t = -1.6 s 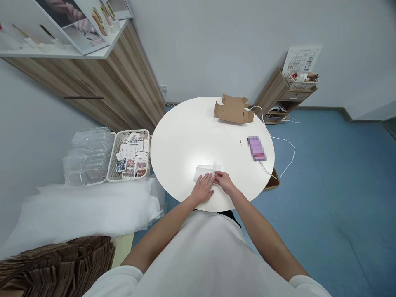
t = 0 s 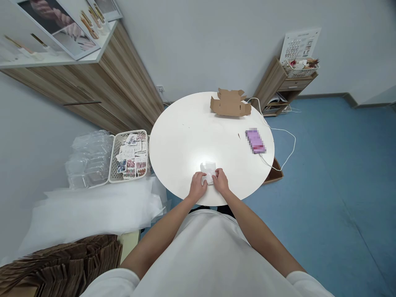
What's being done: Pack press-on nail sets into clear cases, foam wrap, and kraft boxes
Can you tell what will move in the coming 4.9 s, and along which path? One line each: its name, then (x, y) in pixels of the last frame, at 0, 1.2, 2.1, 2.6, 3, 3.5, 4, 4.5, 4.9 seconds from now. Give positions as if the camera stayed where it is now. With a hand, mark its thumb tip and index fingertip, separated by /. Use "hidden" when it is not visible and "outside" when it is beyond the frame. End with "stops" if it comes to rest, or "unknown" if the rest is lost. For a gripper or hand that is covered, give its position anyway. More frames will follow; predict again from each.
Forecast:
white foam-wrapped nail case: (209, 173) (210, 173) (209, 169) (165, 148) (160, 146) stops
left hand: (207, 180)/(208, 174) (211, 176)/(209, 175) (204, 175)/(204, 174) (160, 154)/(160, 153) (162, 156)/(158, 149) (167, 157)/(156, 150) (177, 183)/(175, 176) (158, 207)/(159, 202) (56, 286)/(46, 283)
right hand: (215, 176)/(215, 172) (213, 172)/(211, 172) (214, 173)/(216, 169) (170, 151)/(172, 148) (166, 150)/(169, 146) (169, 151)/(174, 145) (190, 170)/(191, 166) (173, 186)/(174, 185) (74, 257)/(66, 247)

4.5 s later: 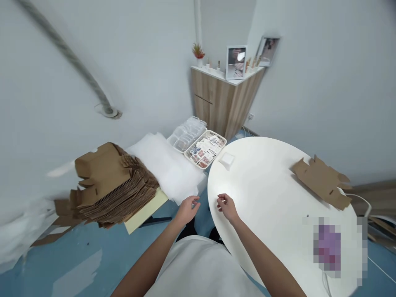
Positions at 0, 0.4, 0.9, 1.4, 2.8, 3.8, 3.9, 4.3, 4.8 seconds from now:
brown kraft mailer box: (102, 172) (102, 172) (110, 172) (111, 171) (135, 170) (261, 212) (264, 213) (270, 220) (259, 220)
left hand: (200, 203)/(202, 199) (139, 189)/(138, 182) (118, 190)/(116, 186) (103, 191)/(112, 189) (131, 196)/(129, 188) (242, 219)/(238, 202) (244, 222)/(241, 204) (243, 220)/(245, 205) (238, 214)/(232, 200)
right hand: (219, 200)/(218, 198) (153, 182)/(154, 173) (125, 165)/(126, 165) (130, 158)/(133, 152) (160, 162)/(161, 155) (297, 250)/(300, 237) (297, 253)/(303, 242) (306, 256)/(297, 246) (285, 253)/(298, 249)

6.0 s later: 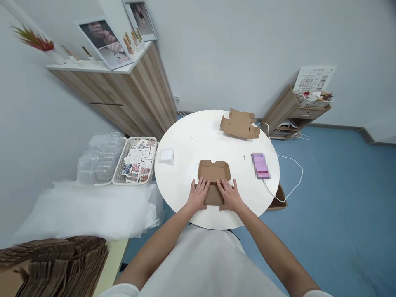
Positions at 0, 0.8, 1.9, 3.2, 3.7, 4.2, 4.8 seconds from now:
left hand: (206, 209)/(210, 182) (201, 193)/(197, 187) (201, 212)/(200, 183) (201, 200)/(199, 189) (191, 188)/(187, 182) (164, 159)/(159, 156) (164, 163)/(163, 162)
right hand: (219, 210)/(217, 182) (215, 207)/(216, 182) (217, 210)/(214, 184) (228, 194)/(227, 191) (222, 189)/(227, 180) (171, 157)/(175, 155) (175, 162)/(177, 162)

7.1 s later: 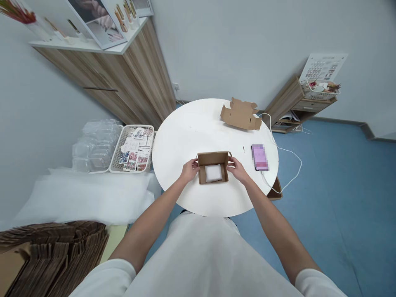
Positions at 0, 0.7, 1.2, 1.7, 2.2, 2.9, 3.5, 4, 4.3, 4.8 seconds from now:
brown kraft mailer box: (213, 167) (213, 177) (212, 177) (213, 174) (212, 170) (212, 168) (212, 169) (214, 176) (216, 177) (257, 188)
left hand: (199, 168)/(199, 160) (200, 178)/(196, 174) (200, 183)/(197, 177) (205, 187)/(202, 173) (199, 173)/(200, 164) (201, 170)/(198, 163) (200, 171)/(199, 165) (205, 183)/(201, 179) (205, 183)/(204, 177) (242, 196)/(238, 186)
right hand: (228, 168)/(226, 158) (232, 180)/(229, 172) (227, 185)/(229, 178) (227, 185)/(226, 173) (228, 164)/(231, 174) (227, 166)/(226, 163) (228, 171)/(226, 165) (227, 181)/(230, 178) (229, 184)/(231, 180) (270, 200)/(271, 195)

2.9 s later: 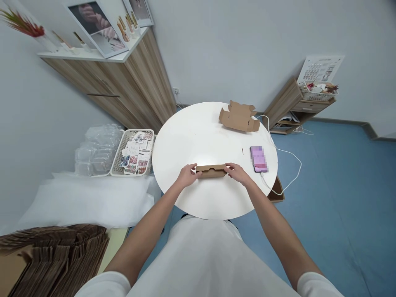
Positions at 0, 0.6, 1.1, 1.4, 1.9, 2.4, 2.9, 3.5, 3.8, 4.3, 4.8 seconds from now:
brown kraft mailer box: (211, 171) (211, 172) (213, 178) (215, 179) (256, 190) (317, 210) (310, 199) hidden hidden hidden hidden
left hand: (200, 172)/(197, 165) (198, 174)/(198, 168) (204, 186)/(200, 181) (204, 185)/(203, 180) (241, 198)/(237, 188) (301, 216)/(299, 204) (302, 221)/(296, 210) (241, 207)/(239, 198) (191, 199)/(190, 190) (147, 209)/(144, 203) (131, 176)/(128, 168)
right hand: (226, 168)/(225, 166) (227, 173)/(225, 167) (227, 184)/(230, 181) (228, 186)/(230, 182) (270, 202)/(270, 197) (326, 226)/(327, 224) (316, 228)/(317, 223) (265, 215)/(263, 211) (215, 195)/(214, 192) (164, 186)/(161, 183) (143, 169)/(139, 167)

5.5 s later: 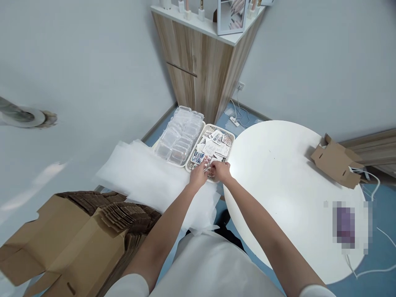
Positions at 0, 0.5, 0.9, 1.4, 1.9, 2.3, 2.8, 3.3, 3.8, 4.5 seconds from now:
card of reddish press-on nails: (210, 171) (241, 181) (292, 221) (314, 242) (308, 236) (306, 236) (293, 228) (253, 199) (236, 188) (237, 183)
left hand: (207, 172)/(207, 162) (235, 181)/(234, 177) (292, 214)/(285, 209) (314, 231)/(307, 225) (308, 240)/(301, 227) (300, 246)/(304, 223) (290, 240)/(286, 217) (249, 201)/(245, 192) (234, 194)/(234, 181) (232, 192)/(231, 178)
right hand: (214, 168)/(212, 169) (253, 185)/(252, 183) (305, 238)/(301, 227) (323, 261)/(320, 234) (312, 254)/(316, 233) (310, 254)/(315, 232) (306, 242)/(299, 221) (263, 205)/(260, 194) (239, 196)/(242, 184) (241, 192)/(244, 182)

